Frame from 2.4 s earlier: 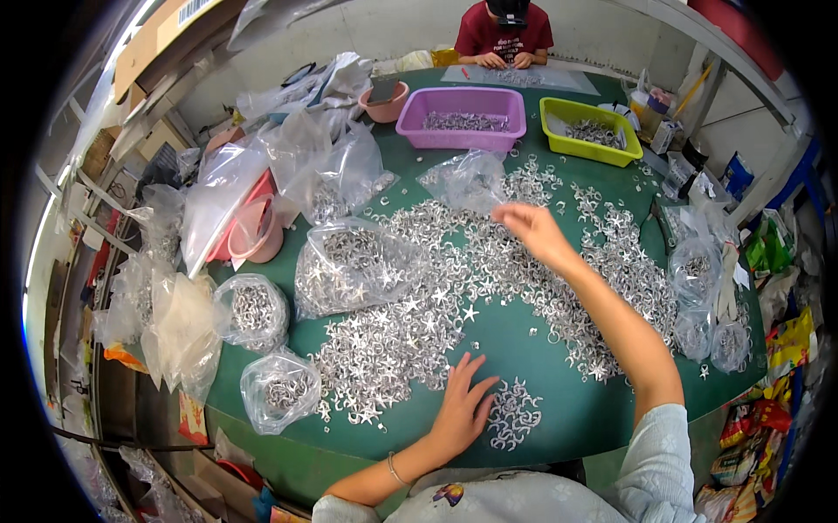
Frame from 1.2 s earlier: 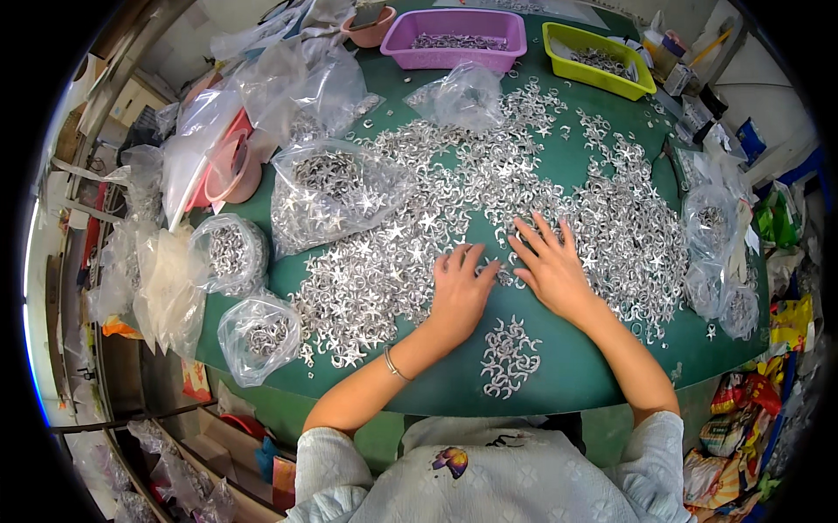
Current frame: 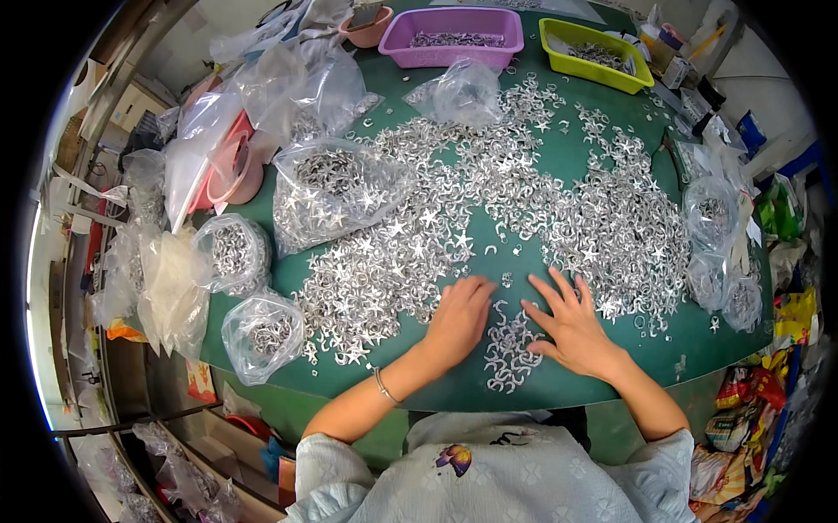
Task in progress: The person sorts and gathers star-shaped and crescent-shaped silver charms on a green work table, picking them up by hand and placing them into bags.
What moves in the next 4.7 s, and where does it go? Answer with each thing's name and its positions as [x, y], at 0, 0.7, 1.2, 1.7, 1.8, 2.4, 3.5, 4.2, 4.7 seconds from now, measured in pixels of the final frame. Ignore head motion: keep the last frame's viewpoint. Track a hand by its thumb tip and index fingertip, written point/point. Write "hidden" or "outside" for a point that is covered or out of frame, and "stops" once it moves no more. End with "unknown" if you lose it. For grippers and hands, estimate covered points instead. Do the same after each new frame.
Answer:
small silver charm: hidden hidden hidden [488, 284] [488, 284] [485, 289] [496, 296] [517, 309] [516, 310]
left hand: [486, 307]/[496, 284] [487, 331]/[512, 298] [487, 268]/[510, 235] [485, 292]/[490, 276] [488, 292]/[491, 276] [480, 295]/[489, 280] [489, 301]/[494, 288] [513, 319]/[513, 298] [518, 320]/[516, 293]
right hand: [528, 341]/[527, 300] [526, 283]/[526, 249] [530, 271]/[528, 241] [537, 291]/[530, 266] [541, 290]/[534, 266] [552, 295]/[523, 276] [553, 304]/[552, 293] [520, 311]/[516, 301] [523, 315]/[522, 305]

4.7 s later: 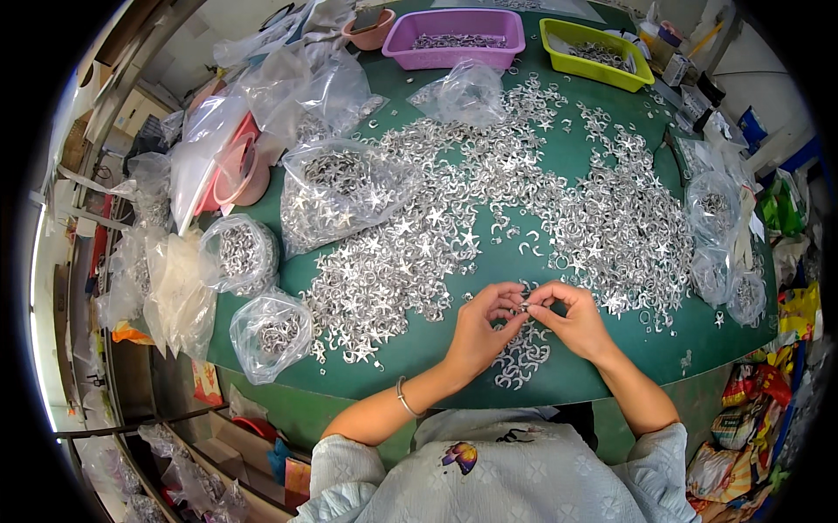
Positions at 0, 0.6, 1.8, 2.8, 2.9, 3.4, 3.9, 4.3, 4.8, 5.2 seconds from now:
small silver charm: [522, 307] [533, 310] [545, 364] [539, 378] [539, 379] [557, 372] [717, 331] [721, 325] stops
left hand: [524, 317]/[521, 290] [530, 321]/[531, 300] [543, 368]/[544, 346] [537, 378]/[538, 361] [537, 379]/[539, 362] [537, 372]/[540, 359] [528, 340]/[535, 321] [505, 327]/[510, 310] [506, 320]/[518, 294] [507, 318]/[526, 292]
right hand: [529, 312]/[528, 302] [536, 313]/[538, 308] [550, 352]/[554, 350] [543, 371]/[548, 373] [544, 373]/[549, 375] [552, 374]/[553, 374] [716, 329]/[708, 336] [719, 324]/[717, 335] [583, 304]/[584, 286] [550, 341]/[553, 311]

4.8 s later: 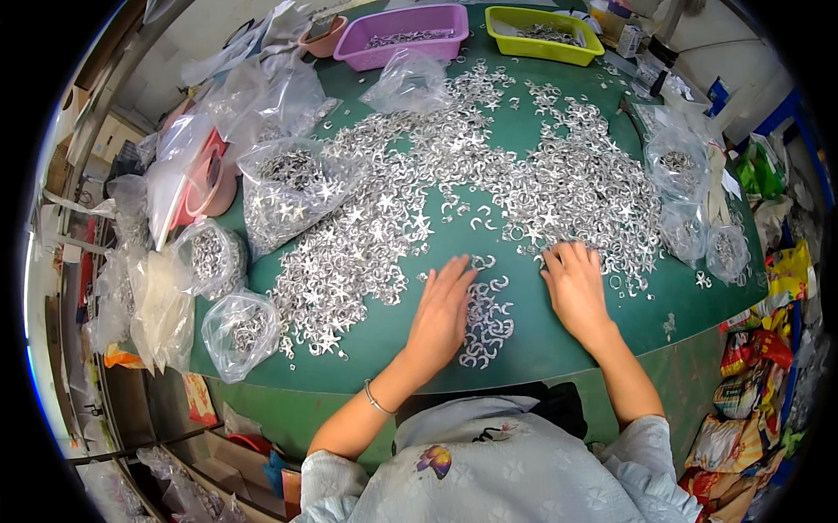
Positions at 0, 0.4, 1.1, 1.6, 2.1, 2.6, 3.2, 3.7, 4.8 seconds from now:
left hand: [466, 301]/[476, 272] [467, 298]/[483, 269] [464, 280]/[482, 243] [450, 269]/[457, 235] [441, 257]/[450, 235] [437, 254]/[440, 226] [453, 273]/[470, 244] [462, 305]/[486, 283] [470, 311]/[490, 285]
right hand: [546, 276]/[546, 257] [516, 318]/[516, 287] [502, 270]/[498, 239] [482, 233]/[474, 215] [505, 204]/[503, 193] [475, 238]/[469, 213] [486, 288]/[482, 249] [483, 266]/[469, 233] [518, 290]/[512, 256]

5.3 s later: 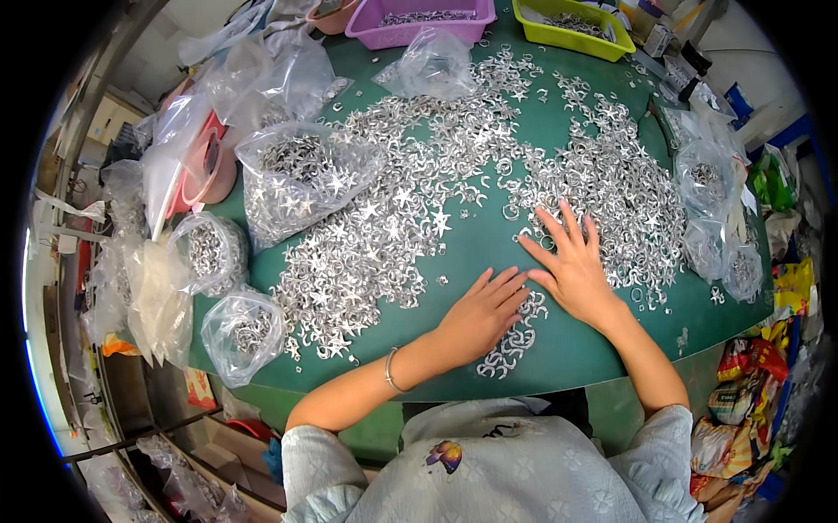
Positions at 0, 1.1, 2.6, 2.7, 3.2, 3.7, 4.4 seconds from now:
bunch of silver crescent charms: [513, 340] [513, 340] [513, 340] [513, 340] [513, 340] [513, 340] [495, 328]
left hand: [513, 317]/[529, 291] [510, 317]/[528, 291] [453, 283]/[473, 249] [459, 289]/[482, 256] [468, 307]/[483, 287] [484, 322]/[503, 293] [485, 379]/[502, 364]
right hand: [535, 272]/[530, 238] [579, 293]/[581, 263] [521, 277]/[511, 243] [521, 291]/[510, 256] [523, 299]/[513, 266] [525, 313]/[520, 265] [512, 338]/[503, 279]

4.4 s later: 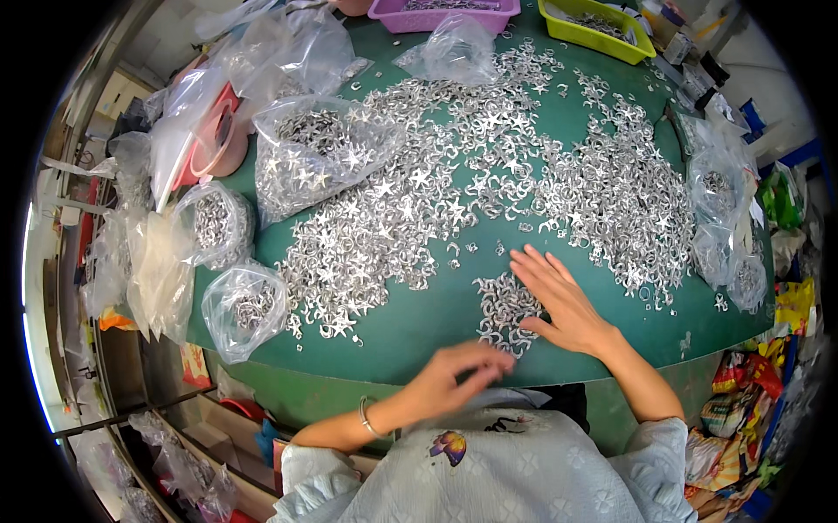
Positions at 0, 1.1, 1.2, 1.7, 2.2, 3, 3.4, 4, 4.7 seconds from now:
bunch of silver crescent charms: [507, 314] [498, 324] [498, 324] [496, 362] [502, 383] [487, 375] [484, 374] [473, 394] [445, 398]
left hand: [490, 367]/[508, 353] [496, 345]/[532, 348] [503, 346]/[538, 353] [490, 347]/[518, 355] [499, 347]/[534, 360] [496, 348]/[514, 358] [486, 361]/[506, 363] [468, 384]/[488, 385] [444, 379]/[463, 378]
right hand: [519, 328]/[514, 267] [513, 416]/[503, 394] [512, 425]/[498, 406] [497, 403]/[483, 370] [482, 338]/[466, 298] [496, 418]/[484, 404] [529, 382]/[517, 371] [463, 340]/[463, 329] [471, 406]/[454, 407]

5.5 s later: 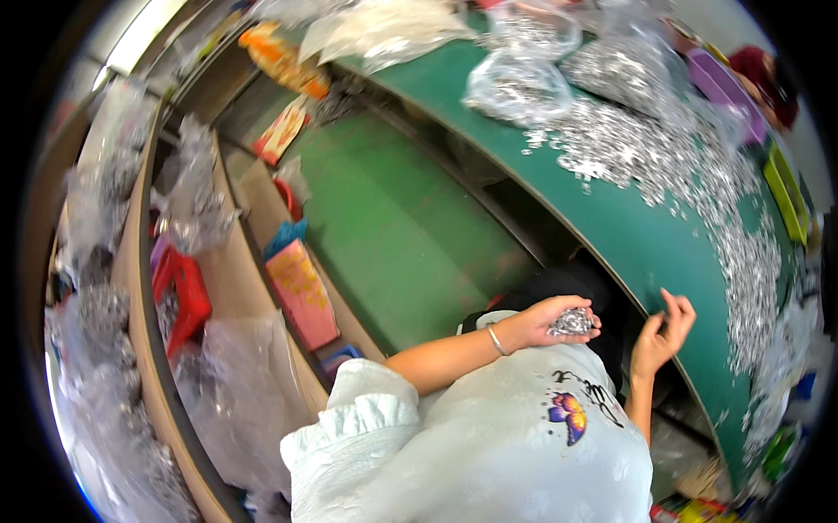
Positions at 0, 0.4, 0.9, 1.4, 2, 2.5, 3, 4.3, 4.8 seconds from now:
bunch of silver crescent charms: [570, 323] [587, 316] [586, 312] [545, 272] [521, 42] hidden hidden hidden hidden
left hand: [584, 298]/[585, 314] [600, 292]/[605, 306] [596, 288]/[601, 302] [551, 241]/[554, 258] [498, 4]/[501, 8] [649, 148]/[653, 132] [629, 208]/[639, 172] [635, 257]/[650, 241] [642, 261]/[663, 249]
right hand: [661, 312]/[663, 290] [694, 289]/[694, 271] [677, 274]/[674, 261] [660, 279]/[655, 272] [650, 285]/[646, 272] [672, 267]/[677, 250] [648, 206]/[647, 176] [699, 289]/[710, 273] [664, 316]/[677, 290]

